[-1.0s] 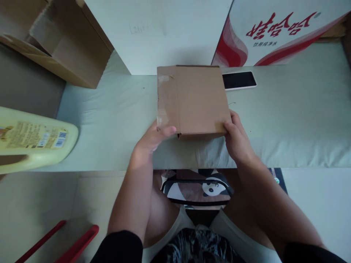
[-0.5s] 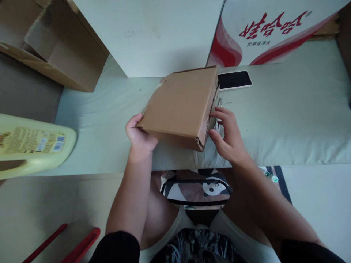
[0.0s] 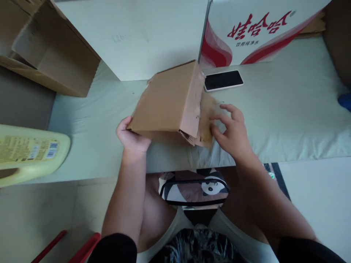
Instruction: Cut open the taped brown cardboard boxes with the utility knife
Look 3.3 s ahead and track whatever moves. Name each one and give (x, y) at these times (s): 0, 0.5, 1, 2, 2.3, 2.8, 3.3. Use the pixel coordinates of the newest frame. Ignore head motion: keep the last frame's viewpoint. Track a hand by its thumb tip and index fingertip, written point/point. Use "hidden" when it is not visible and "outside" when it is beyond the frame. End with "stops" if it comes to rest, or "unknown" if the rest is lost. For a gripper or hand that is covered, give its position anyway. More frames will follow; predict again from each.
brown cardboard box with torn tape: (171, 104) (185, 102) (186, 101) (191, 103) stops
left hand: (130, 116)/(140, 115) (134, 109)/(143, 110) (126, 106)/(144, 119) (127, 106)/(138, 108) (132, 106)/(138, 108) (133, 107)/(134, 109) (176, 187)/(194, 177)
right hand: (211, 127)/(209, 123) (199, 140)/(203, 115) (224, 114)/(217, 119) (232, 111)/(232, 123) (231, 112)/(232, 123) (231, 113)/(233, 124) (230, 113)/(229, 121)

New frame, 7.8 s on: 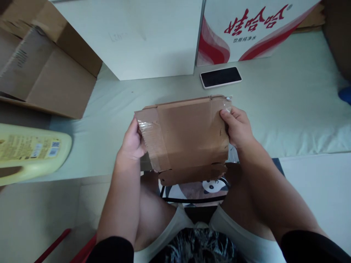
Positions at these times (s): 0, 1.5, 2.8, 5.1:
brown cardboard box with torn tape: (184, 139) (184, 131) (175, 101) outside
right hand: (221, 110)/(217, 116) (234, 102)/(232, 105) (223, 107)/(214, 106) outside

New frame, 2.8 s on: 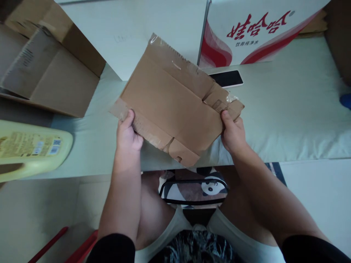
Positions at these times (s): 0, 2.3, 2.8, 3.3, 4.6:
brown cardboard box with torn tape: (177, 102) outside hidden hidden hidden
small taped brown cardboard box: (49, 75) (49, 75) (49, 75) (49, 75) (134, 109)
left hand: (132, 108)/(132, 105) (179, 141)/(175, 131) (180, 141)/(176, 131) (163, 132)/(162, 125) (109, 82)/(98, 60)
right hand: (224, 110)/(215, 109) outside (250, 114)/(251, 106) (227, 125)/(228, 116) (229, 124)/(227, 114)

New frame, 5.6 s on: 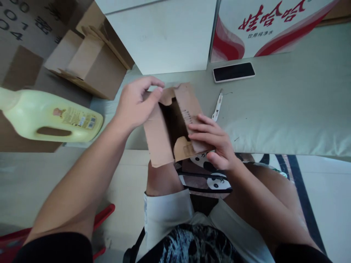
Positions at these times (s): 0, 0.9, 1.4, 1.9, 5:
small taped brown cardboard box: (174, 124) (169, 134) (161, 134) (184, 123) (187, 119)
white utility knife: (218, 107) (218, 107) (218, 107) (218, 107) (240, 161)
left hand: (162, 86)/(164, 90) (162, 130)/(166, 119) (126, 148)/(144, 141) (170, 135)/(164, 125) (173, 129)/(173, 117)
right hand: (198, 157)/(185, 139) (202, 145)/(188, 130) (193, 158)/(180, 135) (206, 138)/(199, 133) (241, 160)/(227, 165)

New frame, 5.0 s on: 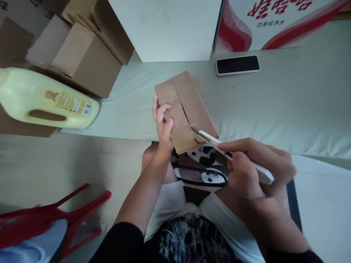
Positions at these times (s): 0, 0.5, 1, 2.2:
small taped brown cardboard box: (185, 112) (185, 111) (185, 111) (178, 111)
white utility knife: (233, 155) (237, 153) (273, 160) hidden
left hand: (170, 120)/(170, 108) (169, 119)/(170, 109) (170, 119)/(169, 108) (153, 128)/(149, 127)
right hand: (234, 153)/(219, 158) (233, 148)/(219, 154) (259, 149)/(248, 156) (210, 136)/(204, 135)

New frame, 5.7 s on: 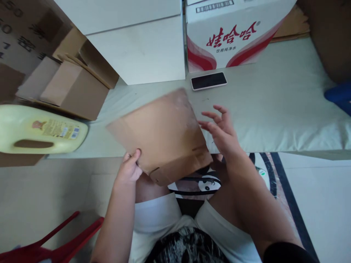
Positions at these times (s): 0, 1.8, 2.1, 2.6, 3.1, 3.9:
brown cardboard box with pale flaps: (69, 89) (69, 89) (69, 89) (69, 89) (69, 91) (116, 108)
left hand: (141, 148)/(140, 145) (163, 134)/(161, 128) (164, 134)/(162, 128) (113, 118)/(112, 113) (52, 107)/(54, 102) (125, 105)/(131, 105)
right hand: (209, 122)/(213, 108) (246, 102)/(248, 99) (221, 124)/(223, 115) (221, 124)/(225, 118) stops

